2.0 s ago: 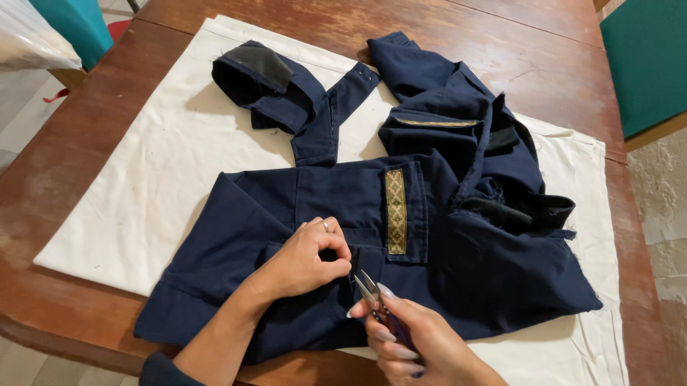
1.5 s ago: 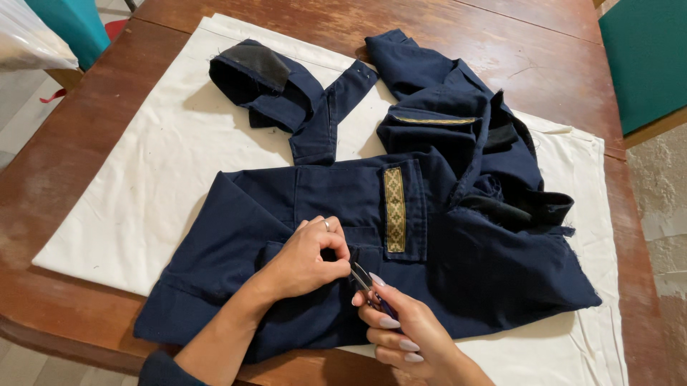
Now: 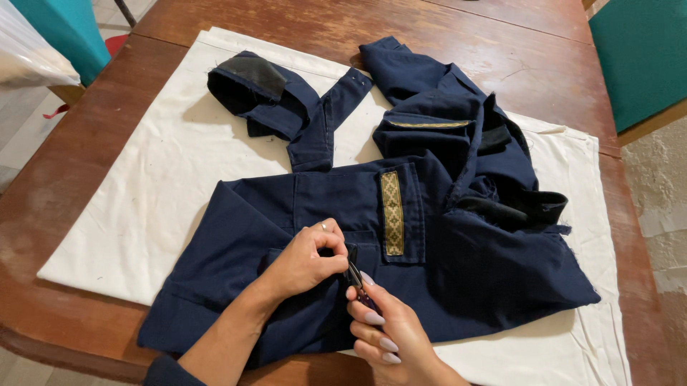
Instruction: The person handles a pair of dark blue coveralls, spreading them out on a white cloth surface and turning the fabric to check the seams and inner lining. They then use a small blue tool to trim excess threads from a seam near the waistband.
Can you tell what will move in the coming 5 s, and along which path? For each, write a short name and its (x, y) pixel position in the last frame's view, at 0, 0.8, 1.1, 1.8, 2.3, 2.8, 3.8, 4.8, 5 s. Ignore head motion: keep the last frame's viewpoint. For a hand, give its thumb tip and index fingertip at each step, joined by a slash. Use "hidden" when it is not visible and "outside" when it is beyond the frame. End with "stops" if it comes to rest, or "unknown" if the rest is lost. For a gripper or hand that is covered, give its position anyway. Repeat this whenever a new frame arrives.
blue thread snips: (363, 294) (362, 290) (363, 292) (361, 286) (362, 282) (361, 280) (368, 273) stops
right hand: (364, 277)/(350, 296) (362, 278)/(351, 291) (366, 272)/(349, 293) (363, 267)/(350, 288) (365, 263)/(348, 285) (361, 259)/(350, 280) (369, 278)/(390, 276) stops

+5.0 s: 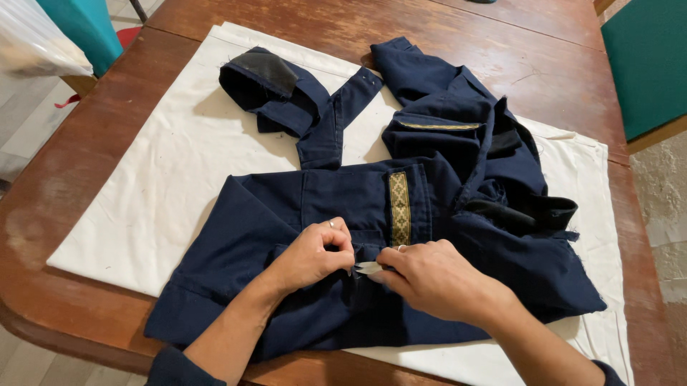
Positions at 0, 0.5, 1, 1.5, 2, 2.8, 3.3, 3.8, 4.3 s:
blue thread snips: (375, 270) (374, 272) (375, 272) (377, 272) (398, 281) hidden hidden (452, 320) (452, 320)
left hand: (351, 264)/(345, 271) (352, 265)/(348, 272) (351, 264)/(345, 271) (351, 265)/(347, 271) (351, 262)/(345, 269) (303, 257)/(308, 241) (312, 279)/(315, 262) (317, 276)/(318, 276) (315, 277)/(306, 282)
right hand: (377, 274)/(395, 273) (372, 273)/(394, 274) (375, 276)/(396, 274) (375, 278)/(393, 276) (395, 288)/(413, 287) (371, 275)/(367, 261) (365, 274)/(378, 275) (373, 288)/(334, 259) (336, 285)/(325, 277)

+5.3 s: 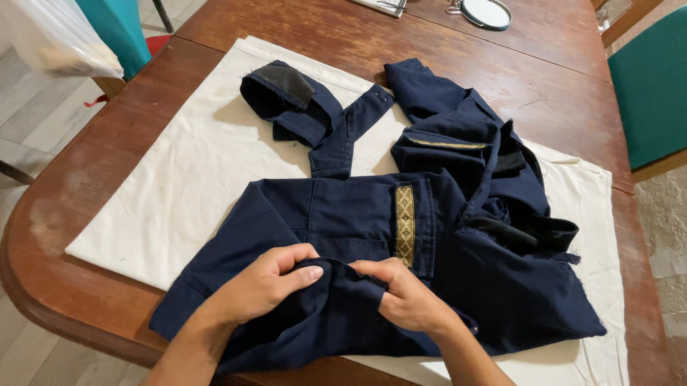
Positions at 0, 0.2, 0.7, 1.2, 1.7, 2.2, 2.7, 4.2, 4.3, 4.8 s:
left hand: (321, 269)/(317, 280) (326, 273)/(323, 282) (316, 268)/(316, 245) (314, 288)/(320, 284) (322, 287)/(316, 290) (318, 291)/(318, 297) (316, 294)/(315, 298) (330, 297)/(316, 297) (332, 297)/(320, 296) (320, 293)/(318, 302)
right hand: (347, 283)/(332, 281) (343, 285)/(335, 282) (349, 276)/(338, 272) (356, 282)/(336, 273) (378, 291)/(338, 275) (359, 296)/(340, 285) (352, 293)/(332, 278) (340, 281)/(337, 282) (339, 284)/(337, 285) (343, 291)/(347, 290)

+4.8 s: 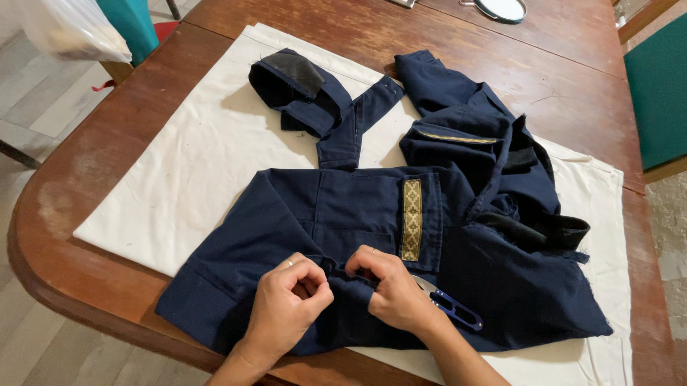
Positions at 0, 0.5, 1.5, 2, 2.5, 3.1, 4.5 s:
blue thread snips: (444, 301) (444, 301) (444, 301) (444, 301) (444, 301) hidden (456, 321)
left hand: (325, 285)/(322, 294) (327, 290)/(324, 297) (328, 296)/(326, 301) (320, 289)/(320, 296) (328, 292)/(337, 269) (332, 290)/(328, 296) (336, 273)/(336, 277)
right hand: (348, 284)/(352, 283) (350, 288)/(340, 271) (348, 289)/(328, 274) (344, 288)/(338, 280) (349, 290)/(343, 286) (353, 290)/(346, 282) (459, 331)/(452, 315)

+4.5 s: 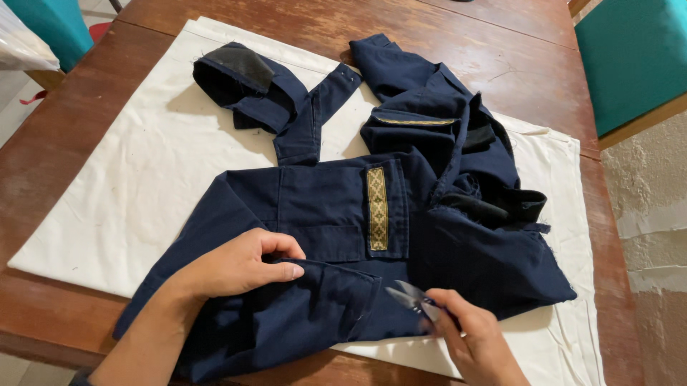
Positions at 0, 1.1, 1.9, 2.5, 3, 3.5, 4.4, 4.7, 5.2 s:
blue thread snips: (425, 306) (375, 305) (370, 303) (365, 305) (371, 305) (363, 305) (358, 303) stops
left hand: (301, 272)/(301, 276) (349, 282)/(326, 288) (347, 278)/(309, 282) (327, 325)/(317, 303) (335, 329)/(341, 282) (341, 336)/(349, 288) (297, 291)/(288, 288) (297, 292)/(293, 285) (302, 286)/(297, 291)
right hand: (431, 314)/(424, 299) (377, 322)/(381, 300) (371, 319)/(379, 294) (366, 319)/(377, 298) (371, 321)/(382, 296) (366, 325)/(369, 293) (359, 316)/(366, 290) stops

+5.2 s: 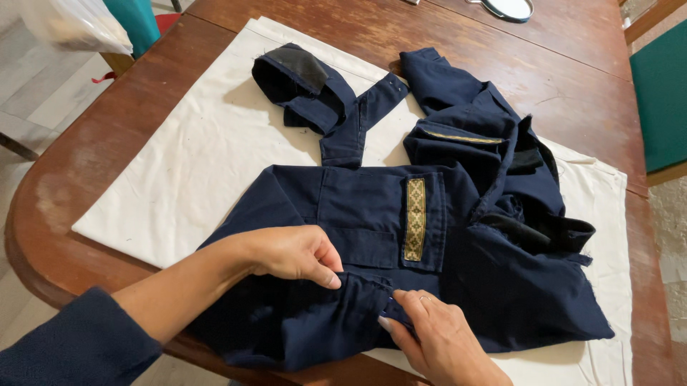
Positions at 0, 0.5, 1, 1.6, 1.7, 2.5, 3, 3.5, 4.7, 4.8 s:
blue thread snips: (394, 309) (392, 304) (395, 308) (407, 316) (411, 317) (415, 309) (404, 299) (397, 295) (388, 296) (387, 297)
left hand: (339, 286)/(333, 290) (342, 280)/(336, 286) (338, 277)/(338, 280) (337, 275)/(321, 285) (342, 278)/(329, 288) (334, 267)/(331, 268) (377, 275)/(356, 277) (382, 274)/(345, 267) (326, 281)/(309, 280) (327, 282)/(314, 282)
right hand: (385, 324)/(395, 296) (383, 316)/(396, 302) (387, 318)/(398, 308) (405, 329)/(414, 314) (410, 330)/(419, 315) (419, 328)/(428, 309) (405, 318)/(415, 296) (393, 312)/(405, 291) (379, 311)/(391, 290) (380, 312)/(390, 290)

